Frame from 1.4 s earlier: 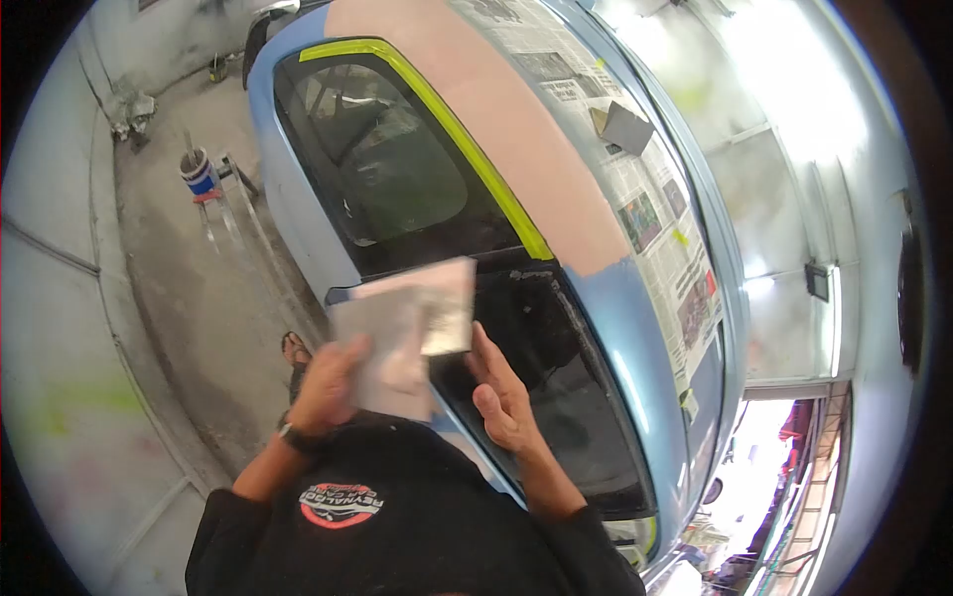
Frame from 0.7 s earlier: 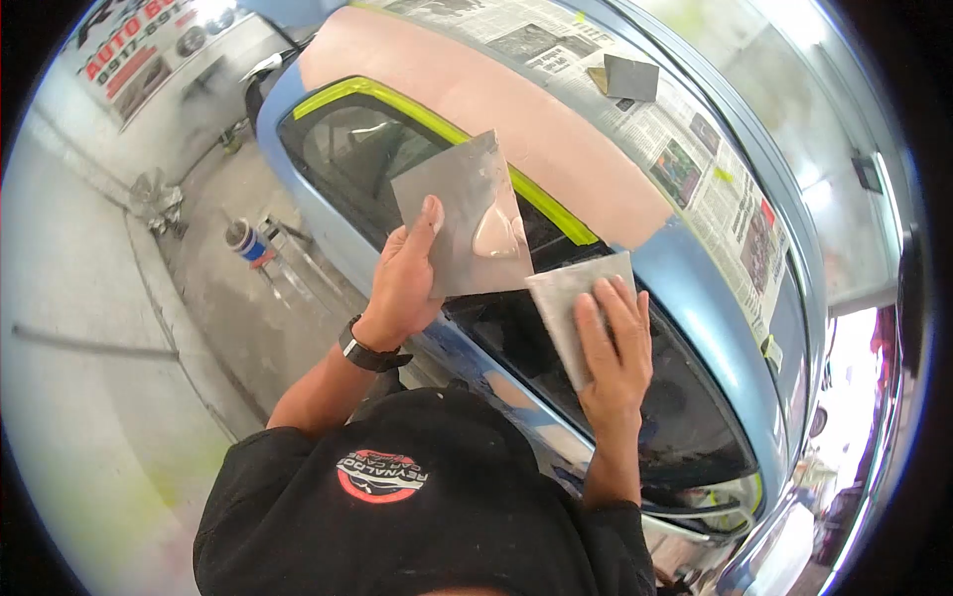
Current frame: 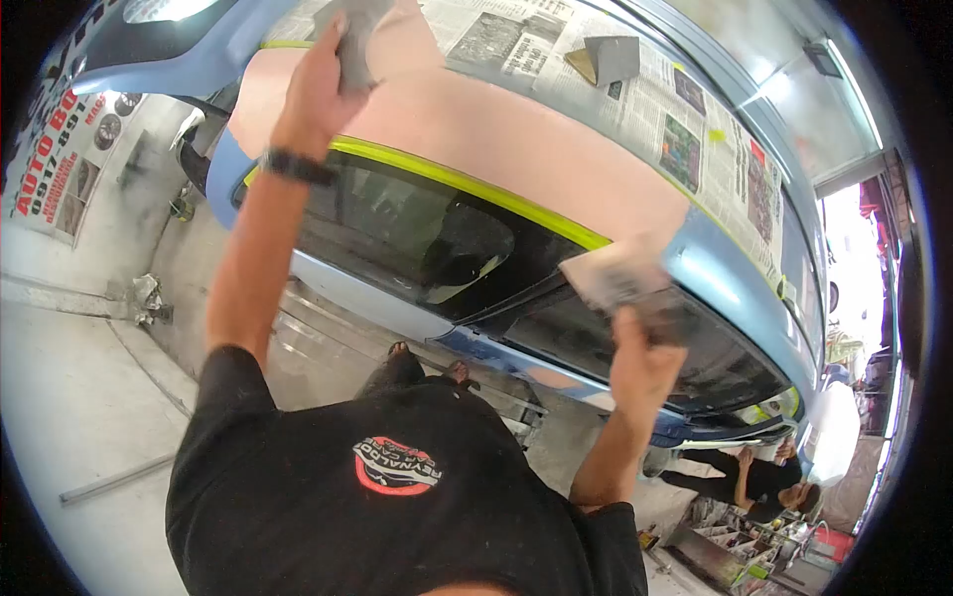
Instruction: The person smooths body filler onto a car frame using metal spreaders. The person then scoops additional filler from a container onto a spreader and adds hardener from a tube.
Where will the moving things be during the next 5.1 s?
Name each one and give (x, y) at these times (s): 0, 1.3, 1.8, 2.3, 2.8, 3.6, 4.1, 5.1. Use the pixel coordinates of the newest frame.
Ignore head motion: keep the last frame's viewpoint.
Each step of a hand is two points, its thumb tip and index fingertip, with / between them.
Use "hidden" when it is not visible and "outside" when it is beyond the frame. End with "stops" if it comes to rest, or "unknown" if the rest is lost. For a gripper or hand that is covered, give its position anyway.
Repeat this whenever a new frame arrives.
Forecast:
metal filler spreader: (622, 283) (478, 195) (461, 136) (432, 116) (455, 162) (481, 173) (471, 123) (480, 128)
left hand: (340, 16)/(365, 13) outside (382, 6)/(408, 1) (377, 1)/outside (377, 0)/outside (377, 0)/outside outside (400, 38)/outside
right hand: (624, 312)/(632, 274) (475, 213)/(467, 175) (466, 155)/(456, 119) (440, 138)/(434, 103) (449, 187)/(443, 145) (477, 202)/(468, 155) (483, 148)/(471, 113) (497, 154)/(481, 116)

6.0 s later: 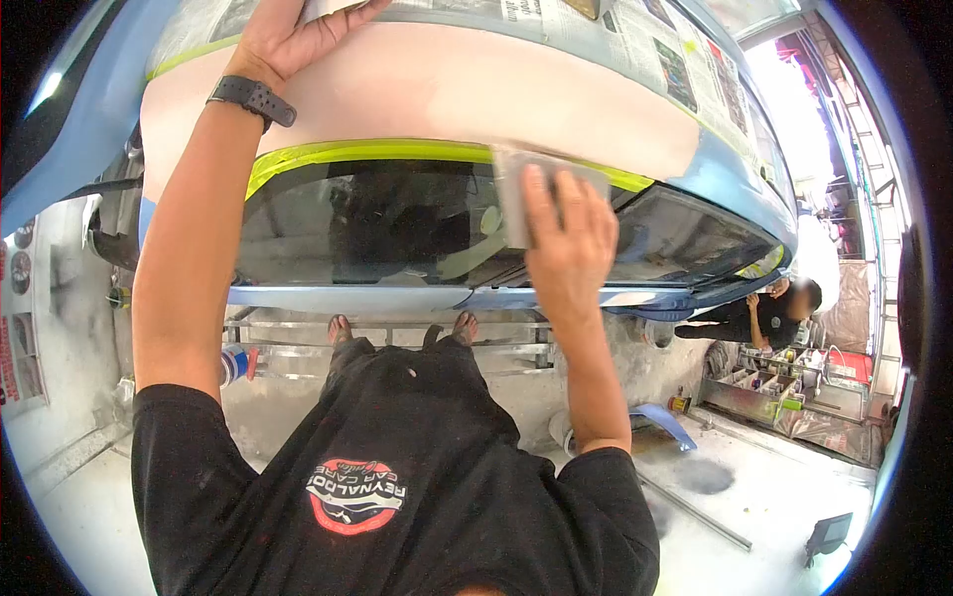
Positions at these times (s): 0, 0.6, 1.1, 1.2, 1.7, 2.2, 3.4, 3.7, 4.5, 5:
metal filler spreader: (334, 7) (483, 22) (439, 29) (295, 63) (302, 403) (306, 413) (294, 402) (299, 405) (287, 401) (290, 410)
metal filler spreader: (548, 194) (660, 148) (529, 209) (586, 146) (575, 83) (578, 105) (584, 118) (574, 91) (548, 179) (609, 160)
left hand: outside outside/(470, 6) (399, 24)/(404, 77) (236, 104)/(273, 110) (300, 404)/(294, 410) (307, 409)/(307, 418) (293, 392)/(296, 406) (297, 395)/(302, 409) (284, 392)/(290, 405) (289, 397)/(294, 410)
right hand: (544, 214)/(534, 169) (664, 202)/(672, 114) (563, 241)/(514, 196) (625, 203)/(602, 144) (619, 112)/(589, 78) (617, 130)/(589, 94) (607, 153)/(593, 106) (603, 116)/(581, 80) (541, 197)/(528, 159) (608, 189)/(603, 139)

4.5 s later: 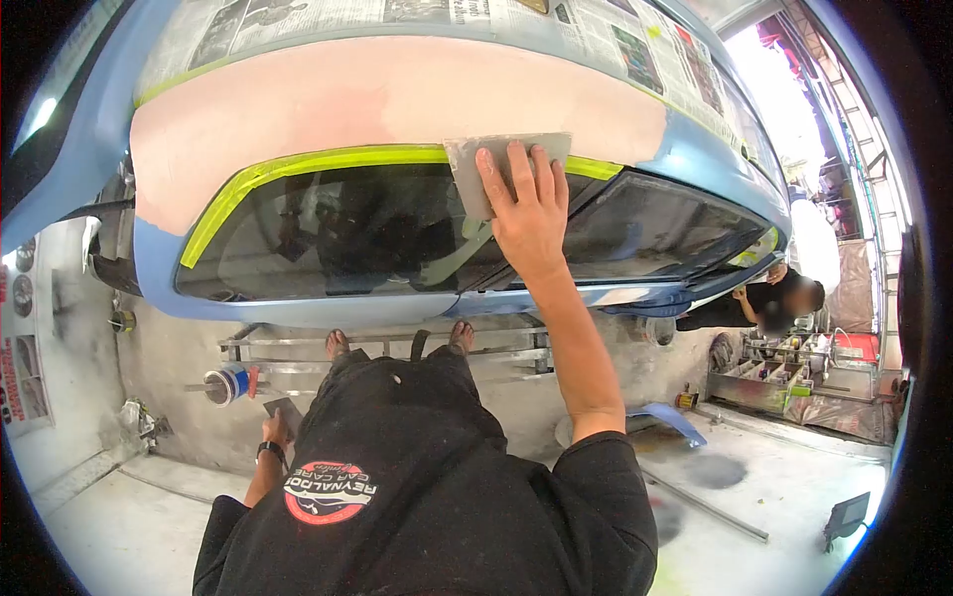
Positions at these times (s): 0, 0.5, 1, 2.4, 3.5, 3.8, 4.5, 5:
metal filler spreader: (283, 413) (287, 422) (298, 417) (294, 422) (295, 423) (295, 419) (284, 412) (413, 246)
metal filler spreader: (506, 171) (561, 143) (472, 94) (553, 94) (578, 107) (557, 91) (556, 195) (567, 245)
left hand: (279, 404)/(286, 417) (285, 409)/(291, 422) (292, 407)/(300, 423) (289, 412)/(299, 426) (293, 411)/(294, 423) (293, 409)/(297, 420) (276, 404)/(280, 409) (383, 247)/(404, 225)
right hand: (503, 191)/(483, 154) (565, 174)/(550, 123) (506, 122)/(474, 78) (584, 122)/(558, 82) (598, 141)/(582, 93) (584, 123)/(563, 80) (555, 215)/(542, 174) (569, 295)/(571, 235)

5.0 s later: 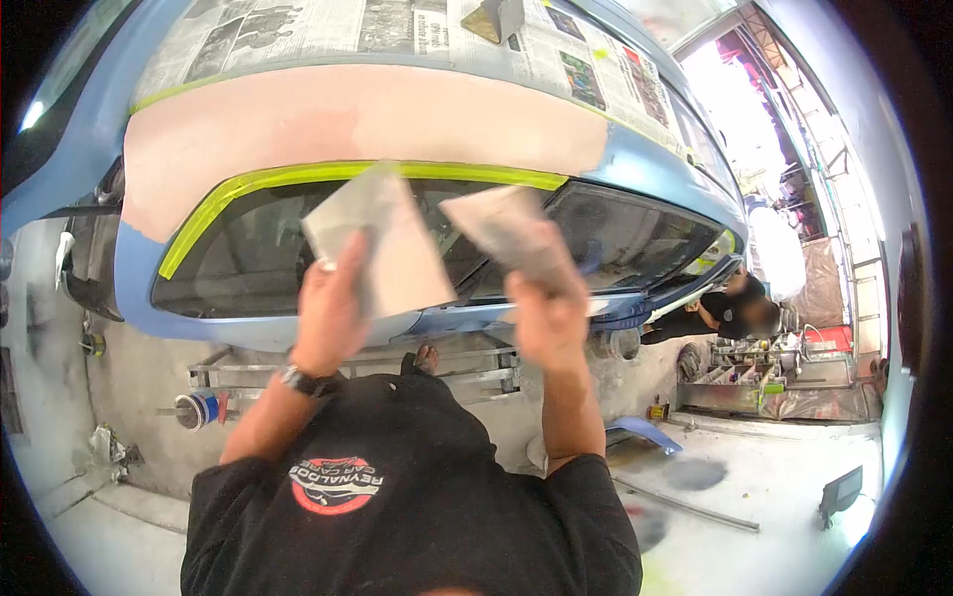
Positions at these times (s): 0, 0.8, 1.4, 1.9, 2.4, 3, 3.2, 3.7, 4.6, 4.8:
metal filler spreader: (378, 246) (392, 189) (261, 426) (270, 457) (260, 434) (256, 445) (259, 440) stops
metal filler spreader: (511, 235) (471, 286) (538, 114) (549, 185) (526, 121) (529, 192) (558, 197) (534, 121) (556, 210) (590, 194)
left hand: (352, 245)/(370, 229) (354, 187)/(369, 225) (260, 419)/(251, 429) (270, 446)/(272, 459) (245, 419)/(257, 431) (248, 429)/(252, 449) (251, 426)/(257, 447) (255, 419)/(263, 438) (249, 417)/(254, 438) (250, 419)/(254, 437)
right hand: (516, 281)/(513, 224) (490, 301)/(462, 264) (565, 134)/(545, 109) (558, 211)/(545, 165) (556, 143)/(534, 108) (527, 208)/(516, 178) (553, 208)/(547, 175) (553, 148)/(537, 109) (552, 226)/(550, 189) (589, 214)/(590, 180)

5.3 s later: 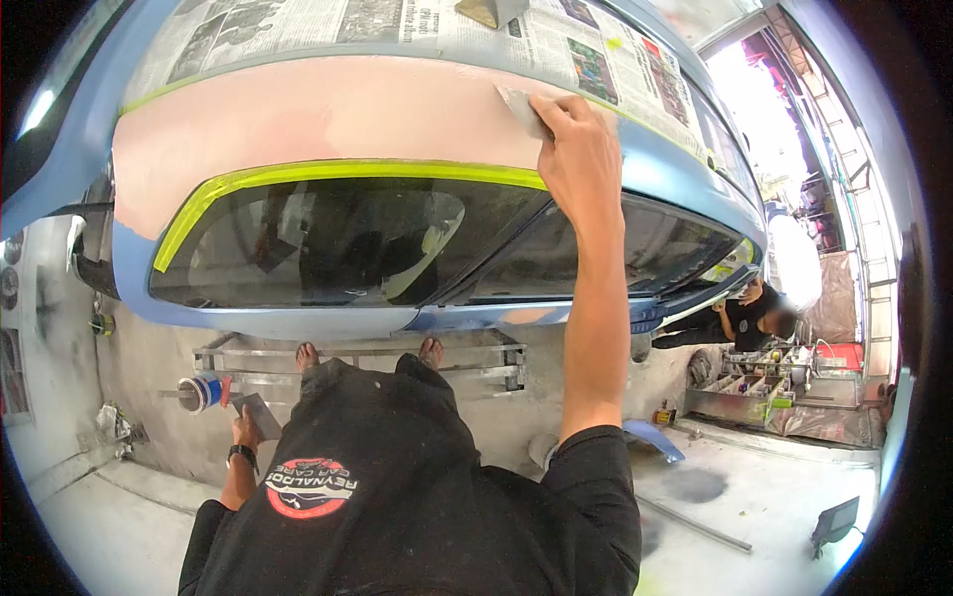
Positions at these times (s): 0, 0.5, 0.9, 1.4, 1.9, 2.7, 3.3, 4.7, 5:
metal filler spreader: (256, 416) (256, 423) (253, 428) (235, 394) (216, 284) (229, 267) (253, 283) (357, 279) (456, 349)
metal filler spreader: (532, 112) (514, 191) (551, 214) (503, 339) (322, 298) (336, 354) (300, 369) (327, 386) (398, 430)
left hand: (244, 401)/(252, 417) (244, 408)/(252, 424) (244, 411)/(249, 428) (227, 391)/(227, 389) (207, 283)/(228, 285) (220, 280)/(241, 264) (248, 313)/(265, 302) (112, 301)/(119, 242) (175, 194)/(194, 118)
right hand: (559, 136)/(539, 98) (509, 210)/(496, 170) (546, 226)/(541, 192) (498, 357)/(500, 346) (317, 341)/(327, 296) (354, 363)/(343, 343) (305, 384)/(300, 349) (338, 414)/(371, 380) (411, 458)/(447, 436)

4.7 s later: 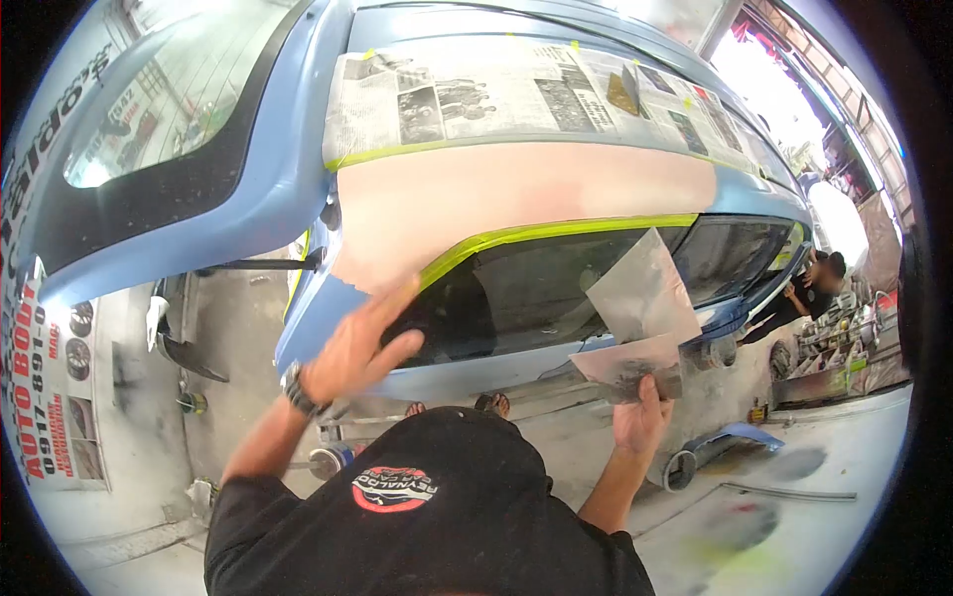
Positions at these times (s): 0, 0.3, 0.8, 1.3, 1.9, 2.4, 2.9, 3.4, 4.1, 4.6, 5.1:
metal filler spreader: (645, 292) (691, 327) (698, 365) (681, 346) (648, 352) (636, 363) (616, 330) (618, 331) (557, 312) (555, 304) (517, 255)
metal filler spreader: (630, 370) (664, 394) (667, 421) (654, 407) (618, 415) (612, 427) (600, 406) (608, 406) (577, 378) (568, 391) (622, 361)
left hand: (416, 340)/(413, 284) (459, 244)/(498, 178) (517, 234)/(559, 172) (499, 267)/(539, 207) (404, 299)/(440, 238) (510, 229)/(546, 166) (399, 261)/(384, 195) (370, 436)/(354, 417) (511, 370)/(525, 337) (518, 317)/(537, 310) (482, 242)/(512, 232)
right hand: (646, 383)/(660, 354) (677, 408)/(692, 387) (677, 431)/(692, 414) (667, 419)/(682, 399) (631, 428)/(644, 409) (621, 438)/(637, 420) (615, 418)/(635, 391) (616, 411)/(631, 387) (580, 385)/(578, 361) (568, 403)/(563, 373) (623, 381)/(633, 353)

